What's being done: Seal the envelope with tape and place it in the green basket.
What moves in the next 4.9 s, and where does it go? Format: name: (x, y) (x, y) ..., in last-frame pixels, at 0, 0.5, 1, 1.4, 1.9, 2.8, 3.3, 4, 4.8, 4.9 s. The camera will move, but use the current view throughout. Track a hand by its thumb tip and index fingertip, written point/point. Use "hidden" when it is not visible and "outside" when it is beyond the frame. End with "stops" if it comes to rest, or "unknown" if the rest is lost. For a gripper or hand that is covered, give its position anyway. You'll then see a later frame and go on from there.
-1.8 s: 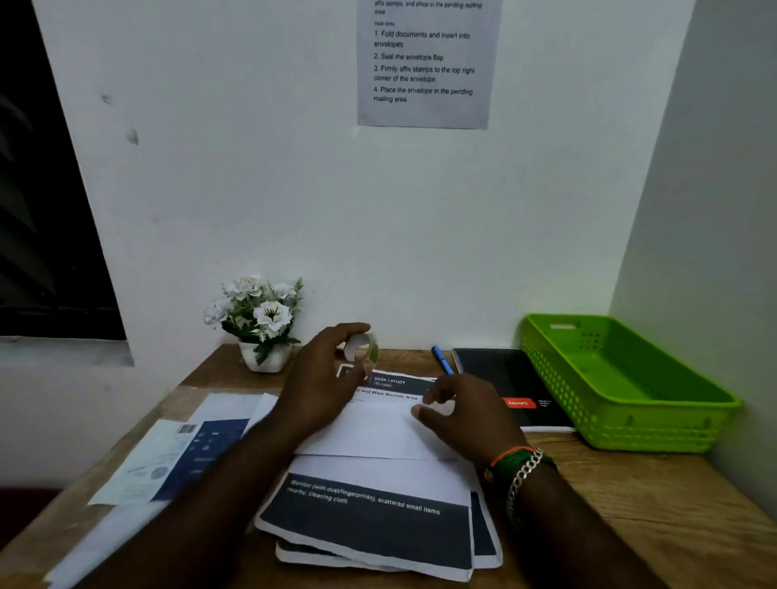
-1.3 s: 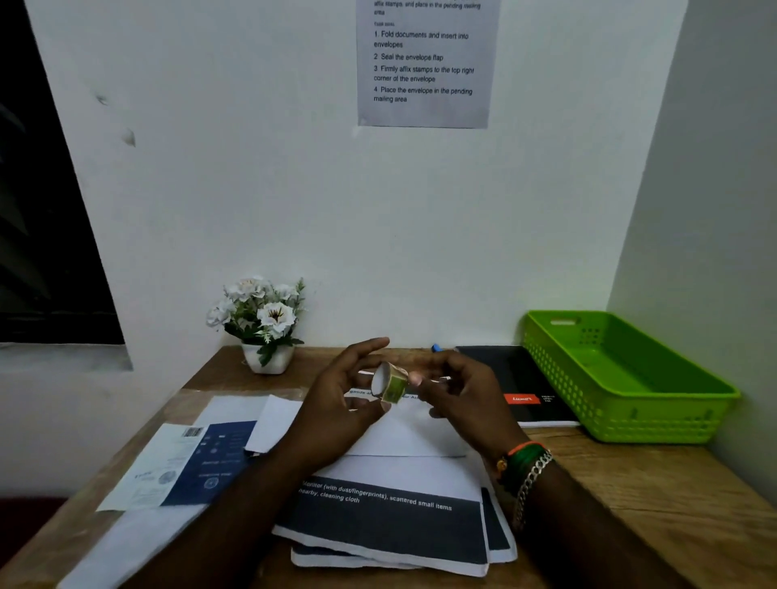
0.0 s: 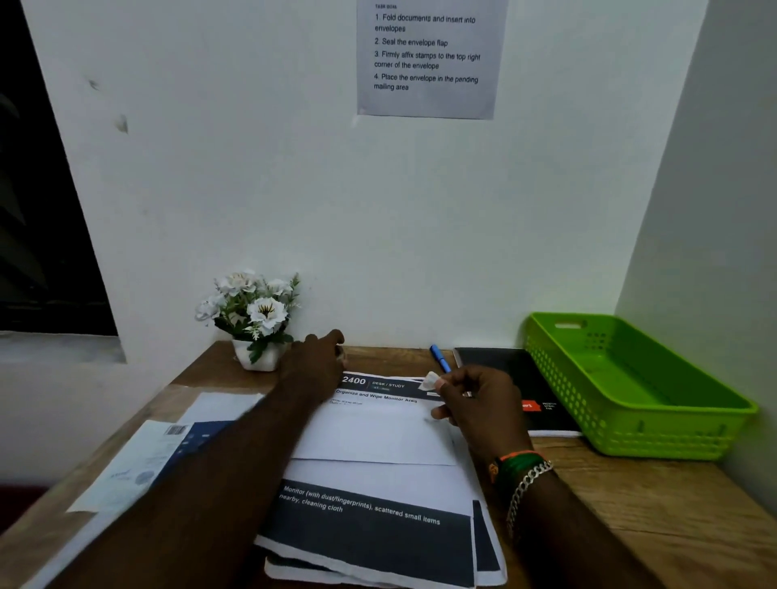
small stamp with tape: (430, 383) (438, 387) (406, 406) (405, 420) (432, 419) (426, 439) (426, 439) (423, 446) (423, 436) (422, 437)
white envelope: (358, 435) (308, 446) (342, 460) (342, 460) (299, 454) (306, 461) stops
left hand: (342, 358)/(342, 341) (412, 468)/(408, 422) (394, 393)/(401, 395) (392, 408)/(396, 388) (425, 457)/(407, 390) (424, 477)/(413, 423) (426, 476)/(422, 425) (428, 478)/(415, 420) stops
right hand: (431, 378)/(436, 387) (443, 381)/(448, 387) (425, 411)/(415, 407) (424, 396)/(421, 395) (437, 414)/(443, 401) (421, 446)/(436, 423) (429, 442)/(443, 428) (420, 449)/(425, 440) (426, 434)/(427, 434) (426, 435)/(426, 433)

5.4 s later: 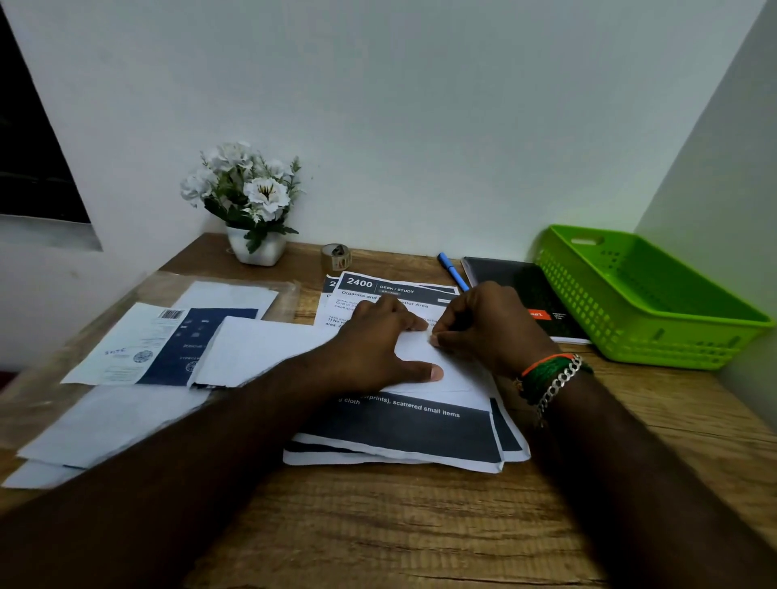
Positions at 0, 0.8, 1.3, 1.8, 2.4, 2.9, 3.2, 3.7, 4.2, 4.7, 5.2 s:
small stamp with tape: hidden hidden (440, 339) (437, 337) (437, 336) (436, 334) hidden hidden hidden hidden (466, 307)
white envelope: (313, 350) (314, 349) (313, 349) (314, 350) (311, 350) (313, 351) (314, 352) (312, 350) (311, 349) (329, 340) (339, 320)
left hand: (440, 370)/(427, 319) (441, 371)/(430, 320) (441, 370)/(428, 320) (441, 371)/(432, 327) (441, 372)/(431, 327) (443, 371)/(429, 326) (442, 370)/(428, 324) (440, 367)/(423, 315) (444, 370)/(423, 317) (395, 290)/(392, 301) (409, 282)/(401, 299)
right hand: (436, 340)/(440, 339) (434, 342)/(438, 342) (470, 315)/(457, 313) (441, 337)/(438, 334) (427, 334)/(441, 335) (434, 336)/(439, 326) (427, 337)/(442, 325) (426, 324)/(451, 322) (425, 332)/(454, 334) (437, 311)/(447, 316) (449, 323)/(460, 336)

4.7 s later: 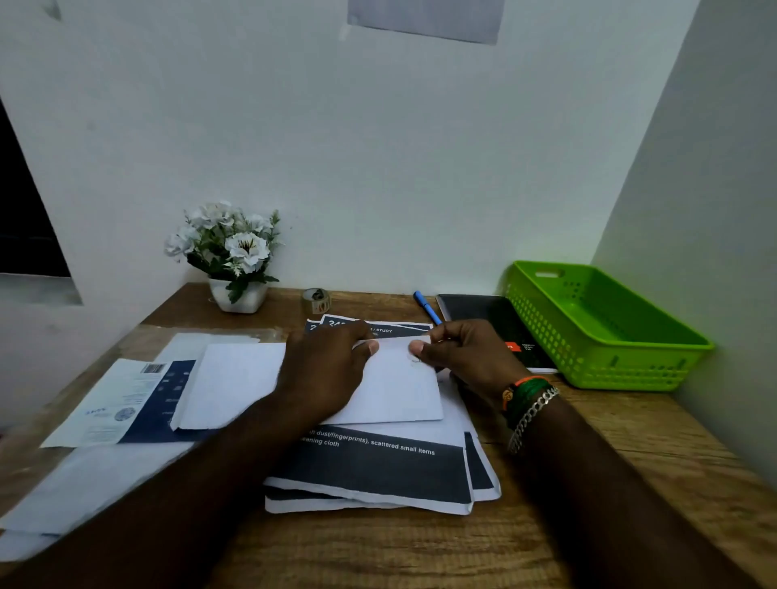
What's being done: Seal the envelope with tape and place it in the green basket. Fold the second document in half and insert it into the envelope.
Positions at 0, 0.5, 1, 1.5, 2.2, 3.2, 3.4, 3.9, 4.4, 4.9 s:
small stamp with tape: hidden (435, 348) outside hidden hidden hidden hidden hidden hidden hidden
white envelope: (310, 384) (318, 365) (644, 316) (655, 330) (639, 328) stops
printed document headed 2400: (379, 437) (379, 437) (379, 437) (379, 437) (379, 437) (367, 408) (368, 406) (387, 406) (381, 403) (372, 412)
left hand: (371, 333)/(369, 343) (383, 326)/(375, 343) (544, 343)/(530, 302) (616, 351)/(615, 332) (586, 375)/(591, 336) (359, 395)/(330, 340) (366, 395)/(333, 325) (374, 393)/(336, 346) stops
right hand: (411, 350)/(421, 355) (421, 363)/(431, 375) (742, 390)/(745, 385) (728, 327)/(716, 357) (671, 368)/(677, 346) (416, 375)/(421, 353) (415, 376)/(417, 347) (418, 362)/(429, 336) (427, 371)/(443, 357) (422, 363)/(445, 368)

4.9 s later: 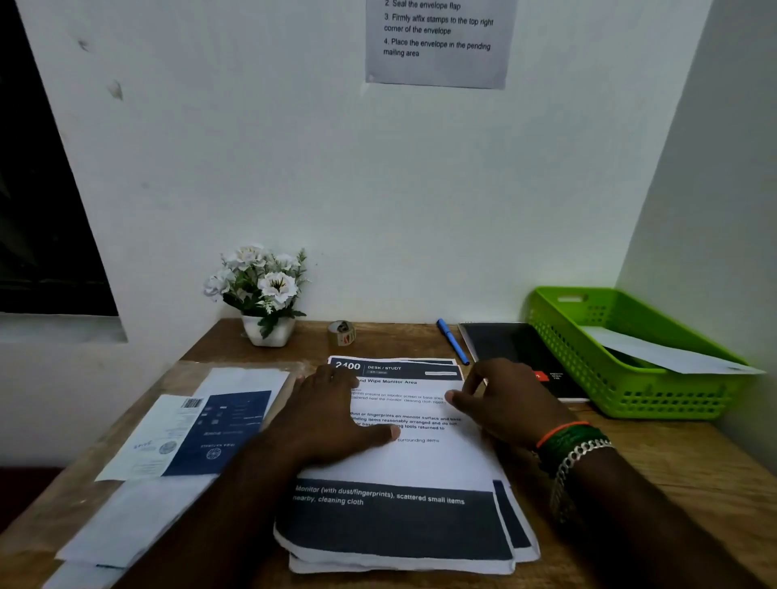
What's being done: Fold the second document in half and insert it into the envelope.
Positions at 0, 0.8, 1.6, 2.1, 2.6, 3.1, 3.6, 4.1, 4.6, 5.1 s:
printed document headed 2400: (398, 447) (399, 440) (406, 454) (405, 449) (409, 448) (411, 449) (409, 448) (412, 448) (410, 445) (396, 425)
left hand: (398, 430)/(360, 378) (405, 434)/(359, 364) (377, 389)/(381, 375) (379, 405)/(383, 375) (388, 402)/(380, 375) (379, 387)/(358, 371) (383, 386)/(372, 370) (383, 357)/(379, 360) (360, 351)/(354, 357) (334, 333)/(334, 342)
right hand: (446, 394)/(469, 399) (443, 390)/(439, 344) (473, 404)/(445, 397) (430, 405)/(404, 380) (438, 394)/(440, 379) (434, 399)/(438, 381) (428, 389)/(428, 378) (428, 376)/(428, 375) (436, 373)/(434, 374) (461, 362)/(462, 362)

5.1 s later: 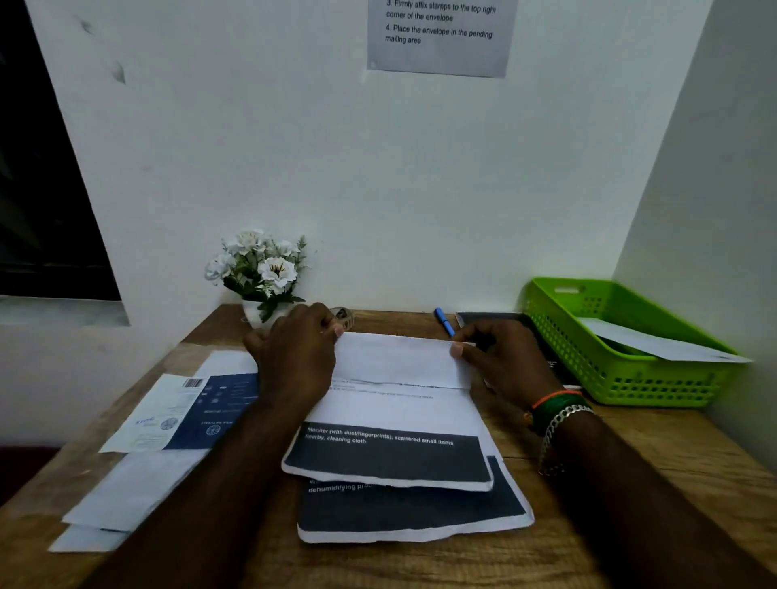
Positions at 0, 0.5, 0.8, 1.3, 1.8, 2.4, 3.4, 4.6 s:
printed document headed 2400: (391, 407) (405, 409) (402, 407) (402, 407) (408, 407) (406, 408) (406, 402) (409, 384)
left hand: (332, 317)/(332, 326) (372, 354)/(355, 364) (376, 383)/(370, 371) (364, 380)/(357, 371) (399, 390)/(379, 375) (394, 396)/(361, 365) (360, 338)/(349, 341) (396, 401)/(374, 388)
right hand: (455, 348)/(457, 347) (468, 392)/(459, 382) (425, 407)/(410, 369) (454, 385)/(442, 373) (443, 389)/(436, 374) (444, 393)/(437, 372) (439, 356)/(442, 360) (455, 400)/(457, 395)

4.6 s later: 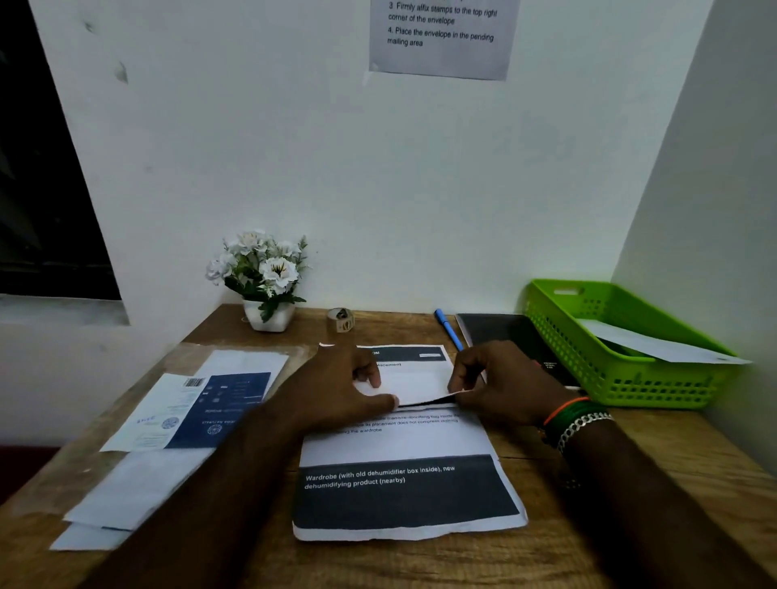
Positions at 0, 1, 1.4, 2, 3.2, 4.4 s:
printed document headed 2400: (410, 384) (396, 390) (408, 391) (400, 391) (394, 393) (345, 427)
left hand: (397, 400)/(375, 387) (348, 380)/(339, 382) (399, 390)/(382, 376) (385, 386)/(367, 370) (345, 359)/(348, 363) (94, 529)/(116, 483)
right hand: (456, 399)/(458, 394) (449, 389)/(437, 371) (449, 390)/(437, 369) (440, 378)/(440, 367) (448, 372)/(452, 378) (162, 529)/(152, 511)

